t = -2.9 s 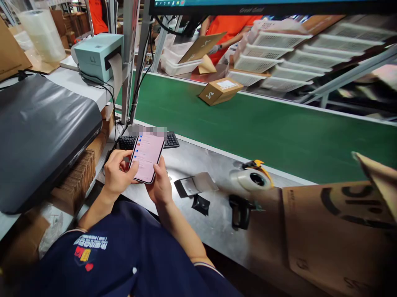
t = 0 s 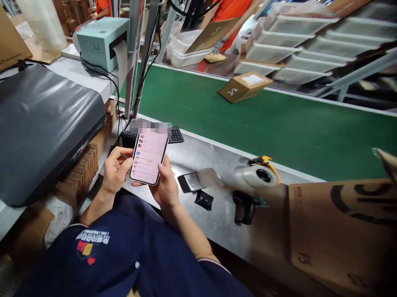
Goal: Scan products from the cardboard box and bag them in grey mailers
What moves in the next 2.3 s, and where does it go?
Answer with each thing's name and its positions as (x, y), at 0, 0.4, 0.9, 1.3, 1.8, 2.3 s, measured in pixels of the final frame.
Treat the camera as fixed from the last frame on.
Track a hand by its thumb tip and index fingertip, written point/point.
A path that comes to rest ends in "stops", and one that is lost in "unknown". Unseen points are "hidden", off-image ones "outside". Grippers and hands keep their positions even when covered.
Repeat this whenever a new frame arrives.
left hand: (133, 158)/(133, 153) (134, 159)/(133, 154) (133, 159)/(132, 154) (133, 158)/(133, 154) (136, 156)/(135, 152) (141, 156)/(135, 151)
right hand: (154, 161)/(150, 150) (148, 166)/(149, 150) (151, 163)/(149, 149) (150, 162)/(150, 149) (149, 166)/(151, 148) (153, 158)/(152, 147)

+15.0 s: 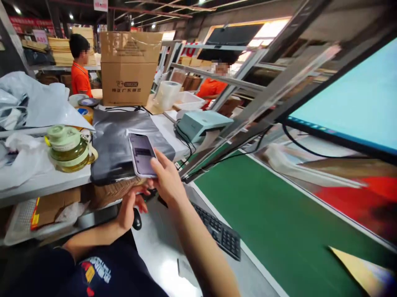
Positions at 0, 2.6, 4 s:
small black flip-lid box: (187, 272) outside (203, 274)
left hand: (135, 192)/(149, 191) (205, 272)/(210, 271) (217, 289)/(227, 290)
right hand: (144, 155)/(143, 147) outside outside

